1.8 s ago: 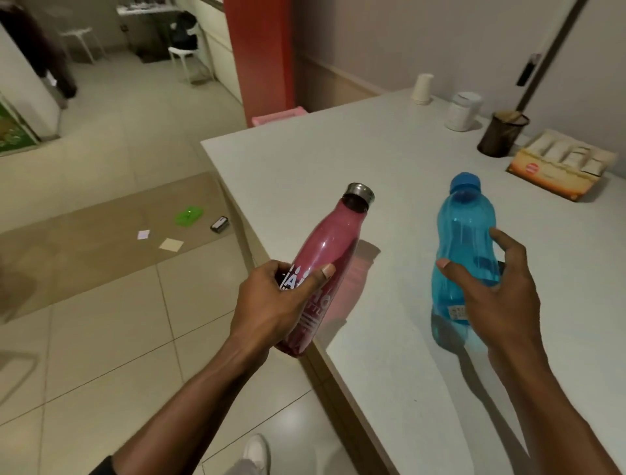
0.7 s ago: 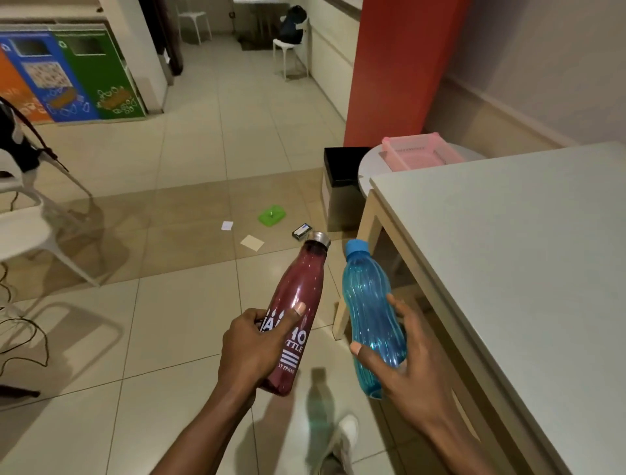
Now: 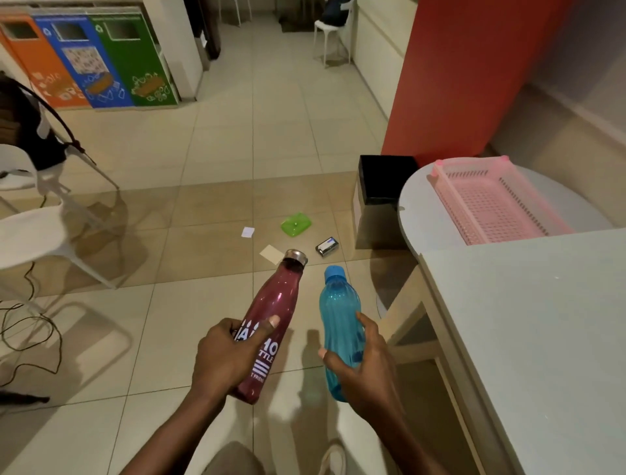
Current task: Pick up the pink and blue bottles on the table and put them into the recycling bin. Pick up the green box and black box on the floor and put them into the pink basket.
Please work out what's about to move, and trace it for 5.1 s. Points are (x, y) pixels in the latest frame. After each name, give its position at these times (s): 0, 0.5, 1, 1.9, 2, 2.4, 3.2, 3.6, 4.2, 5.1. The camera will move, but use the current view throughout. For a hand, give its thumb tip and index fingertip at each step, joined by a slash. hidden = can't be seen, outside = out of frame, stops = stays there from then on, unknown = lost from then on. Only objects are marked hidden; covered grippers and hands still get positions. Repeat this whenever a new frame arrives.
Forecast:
pink bottle with metal cap: (269, 325) (241, 243) (260, 196) (325, 144) (330, 139) (351, 147) (381, 156) (376, 157) (370, 158) hidden
blue plastic bottle: (342, 331) (298, 252) (299, 216) (352, 161) (354, 156) (370, 152) (396, 160) (386, 170) hidden hidden
left hand: (275, 316)/(253, 326) (242, 244)/(232, 256) (266, 197)/(255, 209) (326, 151)/(316, 158) (332, 146)/(320, 156) (356, 153)/(344, 162) (389, 162)/(381, 166) (357, 184)/(356, 177) (320, 186)/(326, 177) (284, 193)/(290, 180)
right hand: (321, 349)/(356, 308) (280, 260)/(314, 244) (285, 220)/(316, 212) (341, 159)/(363, 166) (344, 155)/(364, 164) (362, 151)/(379, 159) (392, 168)/(404, 166) (371, 185)/(382, 182) (341, 192)/(356, 190) (297, 195)/(316, 196)

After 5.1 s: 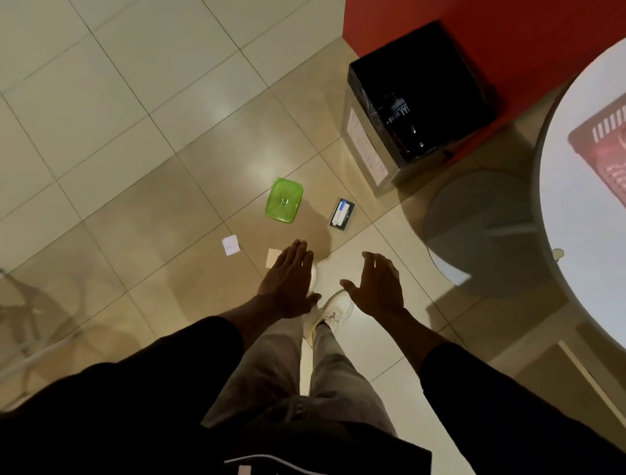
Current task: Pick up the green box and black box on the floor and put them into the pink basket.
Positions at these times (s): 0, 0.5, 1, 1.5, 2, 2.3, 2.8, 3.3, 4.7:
green plastic box: (284, 200) (284, 200) (284, 200) (284, 200) (284, 198) (281, 201) (275, 202) (288, 201) (511, 228)
small black box with label: (341, 214) (341, 214) (341, 214) (341, 214) (341, 210) (338, 212) (340, 227) (354, 245) (611, 353)
left hand: (321, 293)/(307, 247) (284, 284)/(274, 241) (259, 240)/(253, 210) (290, 219)/(266, 208) (298, 220)/(269, 200) (290, 223)/(266, 202) (282, 234)/(254, 201) (292, 246)/(264, 194) (501, 303)/(490, 215)
right hand: (342, 280)/(368, 256) (312, 284)/(337, 262) (296, 244)/(319, 234) (319, 223)/(340, 214) (326, 221)/(344, 211) (324, 224)/(341, 213) (319, 239)/(342, 224) (324, 259)/(360, 243) (561, 356)/outside

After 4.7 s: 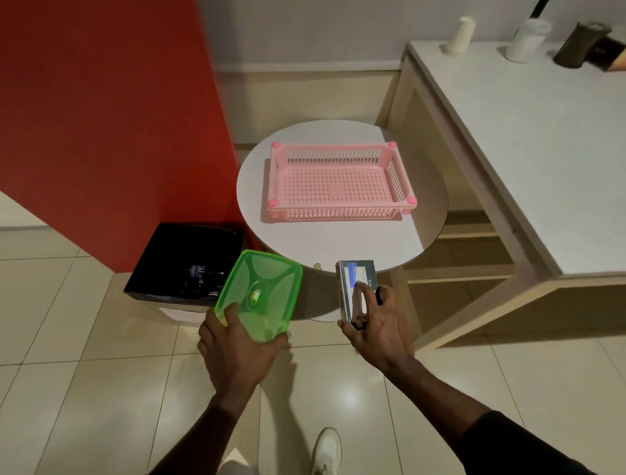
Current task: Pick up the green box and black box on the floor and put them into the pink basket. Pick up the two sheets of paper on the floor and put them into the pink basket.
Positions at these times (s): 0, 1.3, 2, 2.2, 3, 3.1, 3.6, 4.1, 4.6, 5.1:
green plastic box: (258, 295) (305, 173) (302, 181) stops
small black box with label: (357, 291) (356, 176) (348, 186) (346, 183) (335, 178) stops
left hand: (290, 332)/(238, 304) (334, 182)/(294, 179) (323, 194)/(291, 188) (325, 194)/(295, 189) (323, 188)/(298, 176) (322, 185)/(300, 170) (300, 207)/(280, 189) (295, 273)/(267, 247) (320, 363)/(283, 332) (286, 468)/(249, 424)
right hand: (341, 320)/(360, 286) (342, 183)/(358, 171) (336, 193)/(350, 179) (336, 195)/(346, 176) (334, 186)/(344, 170) (333, 185)/(344, 170) (310, 196)/(325, 178) (309, 251)/(318, 223) (321, 341)/(326, 305) (298, 422)/(308, 373)

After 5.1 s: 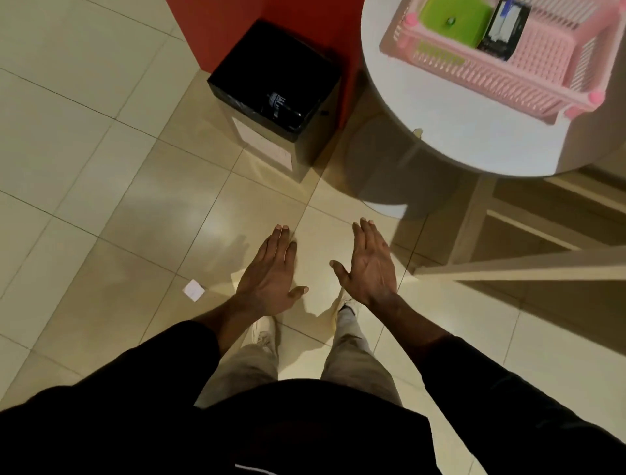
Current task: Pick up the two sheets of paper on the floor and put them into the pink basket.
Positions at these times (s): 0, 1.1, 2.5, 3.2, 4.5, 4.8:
small white paper note: (194, 290) (194, 290) (194, 290) (198, 292) (157, 316) (199, 297)
tan sheet of paper: (239, 279) (239, 279) (239, 279) (232, 288) (200, 332) (243, 327)
left hand: (307, 285)/(290, 239) (213, 369)/(192, 329) (197, 297)/(182, 284) (193, 295)/(192, 293) (147, 312)/(143, 314) (193, 298)/(187, 294)
right hand: (332, 259)/(359, 227) (234, 342)/(251, 307) (248, 289)/(245, 272) (244, 290)/(245, 285) (209, 339)/(214, 350) (250, 334)/(257, 344)

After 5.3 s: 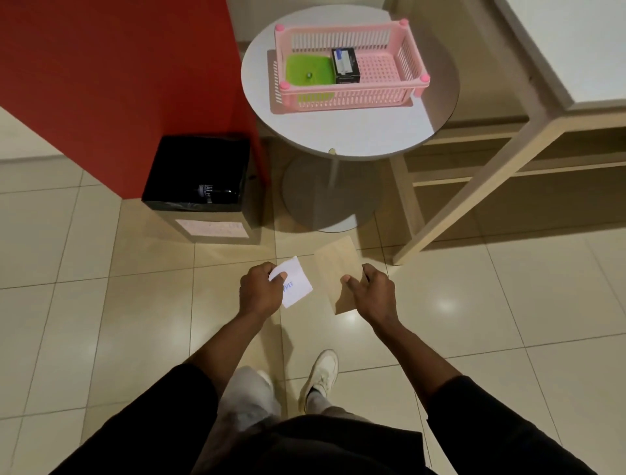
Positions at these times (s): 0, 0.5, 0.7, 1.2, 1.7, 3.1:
small white paper note: (291, 281) (304, 187) (312, 145) (342, 82) (352, 82) (348, 81)
tan sheet of paper: (340, 274) (345, 191) (355, 153) (398, 84) (414, 41) (382, 68)
left hand: (281, 273)/(281, 280) (297, 184)/(292, 183) (306, 139)/(303, 138) (339, 69)/(335, 68) (343, 73)/(343, 73) (375, 91)/(354, 99)
right hand: (348, 276)/(357, 286) (351, 197)/(361, 203) (361, 159)/(367, 167) (407, 81)/(405, 92) (423, 39)/(422, 47) (385, 67)/(391, 64)

